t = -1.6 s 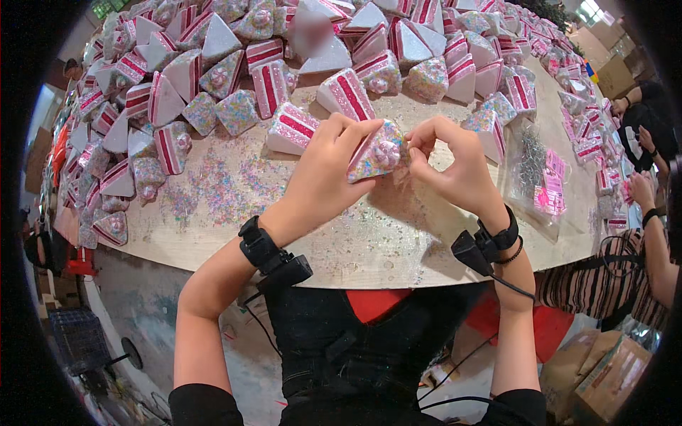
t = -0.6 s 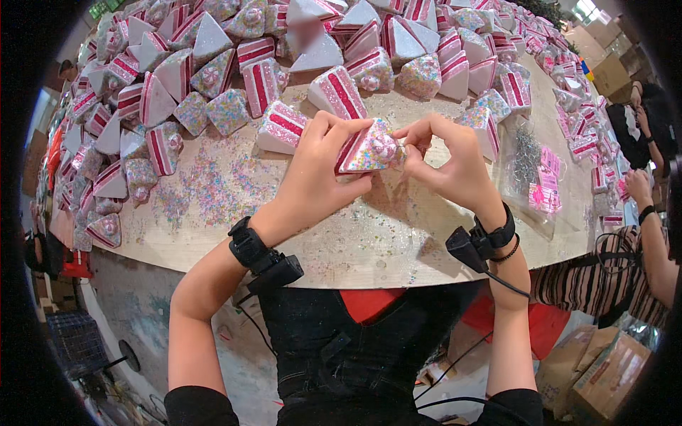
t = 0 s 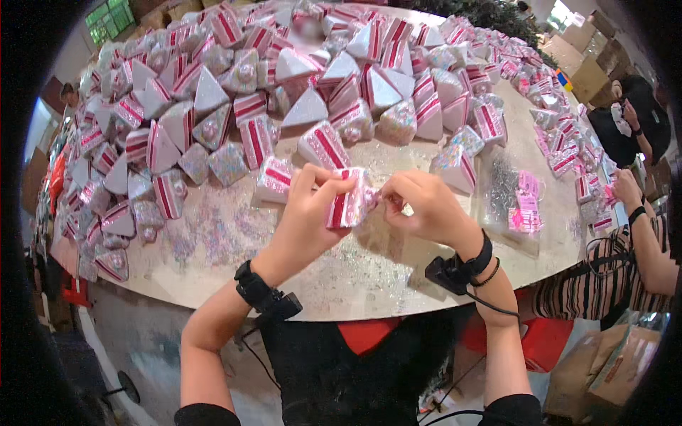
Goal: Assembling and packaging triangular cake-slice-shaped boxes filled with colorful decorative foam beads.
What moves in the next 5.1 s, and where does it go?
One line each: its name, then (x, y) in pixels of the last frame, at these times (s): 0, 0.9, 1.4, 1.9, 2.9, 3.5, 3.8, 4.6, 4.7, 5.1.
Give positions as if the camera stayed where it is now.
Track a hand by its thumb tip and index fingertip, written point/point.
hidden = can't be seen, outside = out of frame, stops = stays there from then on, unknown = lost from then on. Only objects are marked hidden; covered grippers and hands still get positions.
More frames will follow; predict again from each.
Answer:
glittery pink-striped cake slice: (350, 198) (355, 198) (356, 195) (345, 200) (484, 130) hidden hidden hidden hidden hidden
glittery pink-striped cake slice: (277, 179) (277, 179) (277, 179) (277, 179) (277, 179) (328, 190) (365, 218) (386, 238) (388, 242) (378, 231)
pink paper hang tag: hidden (412, 230) (422, 228) (378, 227) (498, 188) hidden hidden hidden hidden hidden
left hand: (348, 223)/(350, 181) (355, 223)/(349, 183) (358, 222)/(349, 182) (346, 223)/(337, 188) (336, 217)/(335, 156) (320, 200)/(299, 189) (352, 229)/(333, 213) (380, 258)/(378, 219) (378, 261)/(377, 220) (369, 253)/(365, 214)
right hand: (392, 204)/(391, 194) (391, 188)/(392, 189) (392, 185)/(391, 188) (378, 189)/(373, 189) (503, 132)/(486, 119) (507, 131)/(511, 130) (485, 170)/(494, 154) (514, 136)/(510, 139) (509, 138)/(508, 141) (450, 127)/(457, 126)

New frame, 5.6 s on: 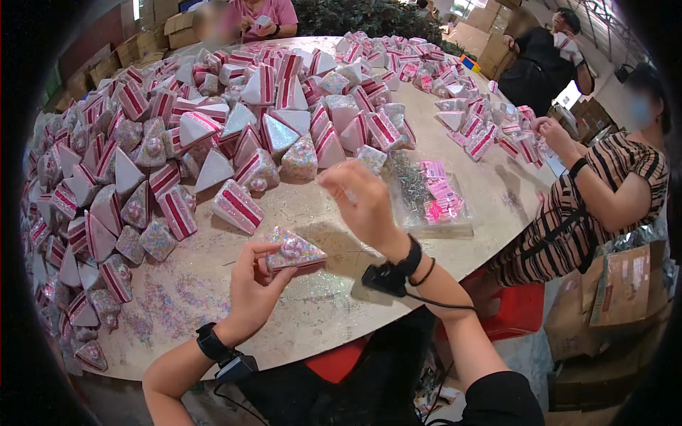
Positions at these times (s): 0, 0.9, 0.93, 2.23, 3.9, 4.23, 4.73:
glittery pink-striped cake slice: (292, 252) (294, 256) (296, 255) (306, 228) stops
left hand: (291, 272)/(275, 249) (289, 273)/(276, 250) (290, 274)/(277, 250) (281, 282)/(274, 269) (282, 283)/(269, 247) (275, 284)/(271, 252) (260, 268)/(260, 270)
right hand: (328, 185)/(327, 179) (431, 150)/(435, 150) (433, 155)/(437, 156) (300, 261)/(300, 258) (286, 257)/(286, 253) (283, 256)/(282, 247) (277, 263)/(273, 251)

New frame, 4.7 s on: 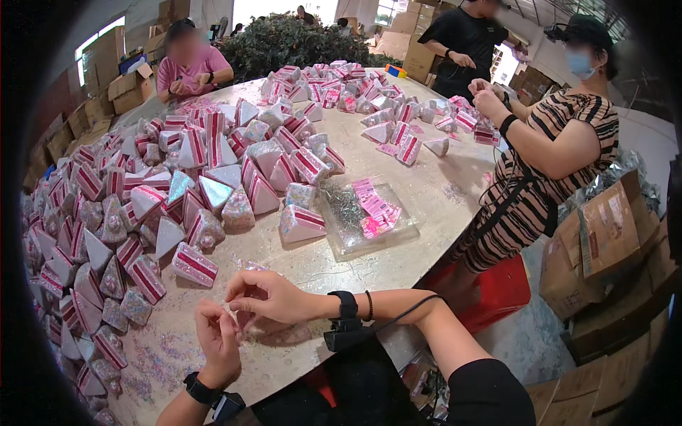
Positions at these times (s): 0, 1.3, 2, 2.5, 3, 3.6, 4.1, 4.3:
pink paper hang tag: (243, 317) (251, 325) (280, 318) (267, 335) (293, 316) (304, 316) (303, 313) (299, 316)
thin metallic string: hidden hidden (234, 310) (242, 318) (243, 309) (252, 313) (248, 306) (243, 306)
left hand: (224, 315)/(224, 317) (242, 320)/(236, 322) (234, 317)/(230, 317) (246, 320)/(238, 323) (246, 317)/(236, 315) (257, 327)/(244, 312) (245, 312)/(244, 310) (239, 310)/(240, 310)
right hand: (234, 308)/(230, 298) (240, 316)/(237, 310) (246, 310)/(236, 306) (244, 317)/(239, 314) (248, 308)/(255, 309) (258, 320)/(273, 315) (256, 310)/(268, 309) (252, 306)/(249, 305)

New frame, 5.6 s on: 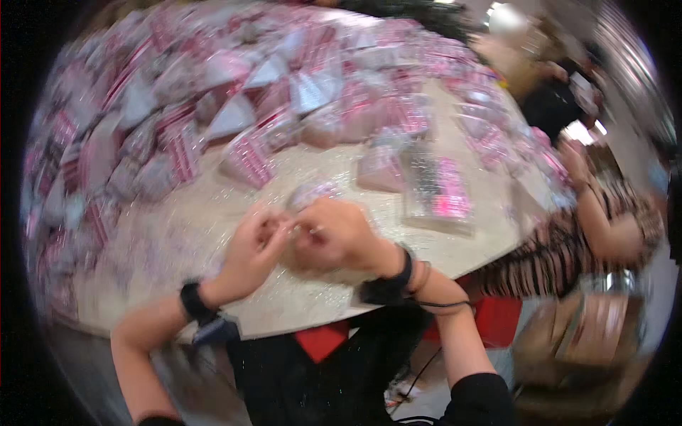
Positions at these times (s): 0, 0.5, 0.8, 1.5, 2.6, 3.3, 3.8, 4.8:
glittery pink-striped cake slice: (313, 196) (313, 196) (297, 217) (292, 232) (277, 241) (281, 236) (277, 244) (274, 241)
pink paper hang tag: hidden (362, 217) (336, 236) (331, 234) hidden hidden hidden hidden
left hand: (284, 229)/(282, 227) (299, 231)/(290, 203) (303, 240)/(290, 182) (299, 243)/(284, 220) (276, 247)/(279, 219) (275, 251)/(277, 218) (288, 253)/(284, 217) (287, 252)/(280, 216)
right hand: (302, 234)/(298, 224) (360, 187)/(357, 181) (341, 216)/(337, 213) (316, 223)/(313, 213) (302, 254)/(298, 230) (294, 255)/(293, 236) (291, 244)/(294, 233) (296, 233)/(296, 221)

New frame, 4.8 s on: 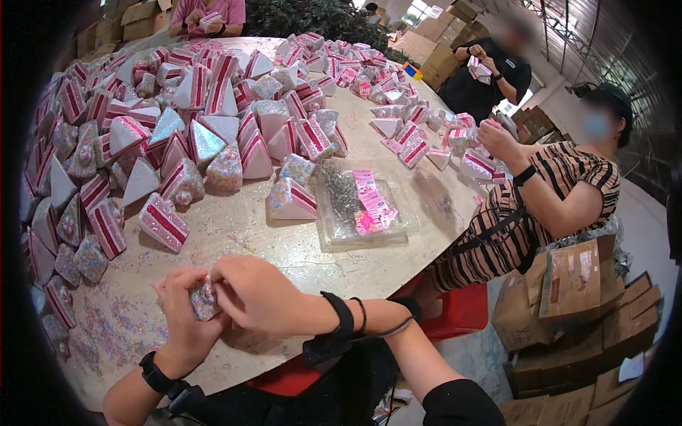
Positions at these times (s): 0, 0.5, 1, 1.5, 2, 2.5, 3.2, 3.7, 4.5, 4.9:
glittery pink-striped cake slice: (205, 298) (199, 285) (200, 285) (206, 285) (216, 288) (215, 287) (213, 286) (212, 285) (213, 288) (223, 284)
pink paper hang tag: hidden (245, 333) (245, 320) (245, 307) (246, 294) hidden hidden hidden hidden hidden
left hand: (222, 305)/(202, 273) (211, 305)/(203, 298) (206, 304)/(198, 301) (194, 301)/(196, 297) (234, 301)/(201, 254) unknown
right hand: (220, 288)/(216, 276) (220, 302)/(220, 301) (217, 305)/(217, 300) (226, 306)/(205, 294) (234, 271)/(229, 265) (237, 272)/(232, 267) (229, 278)/(221, 269) (228, 279)/(222, 270) (232, 278)/(223, 267) (237, 272)/(230, 263)

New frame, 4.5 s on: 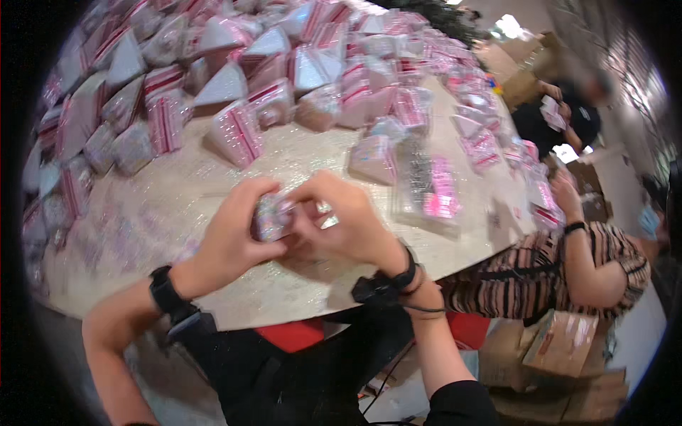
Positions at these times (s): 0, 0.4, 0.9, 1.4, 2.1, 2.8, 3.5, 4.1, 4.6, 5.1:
glittery pink-striped cake slice: (272, 217) (286, 216) (278, 217) (275, 219) (284, 219) (297, 217) hidden hidden hidden hidden
glittery pink-striped cake slice: (235, 133) (235, 133) (235, 133) (235, 133) (235, 133) (235, 133) (235, 133) (235, 133) (225, 129) (217, 131)
left hand: (285, 243)/(279, 185) (289, 243)/(285, 184) (288, 243)/(281, 187) (285, 246)/(278, 189) (282, 246)/(280, 184) (288, 258)/(271, 166) (281, 222)/(270, 173) (264, 212)/(258, 167) (260, 209)/(256, 166) (250, 198)/(246, 169)
right hand: (302, 213)/(299, 198) (309, 209)/(308, 197) (303, 221)/(302, 211) (292, 215)/(298, 208) (293, 218)/(305, 205) (328, 197)/(333, 195) (409, 134)/(410, 117) (284, 191)/(275, 161) (238, 147)/(262, 94) (221, 146)/(245, 112)

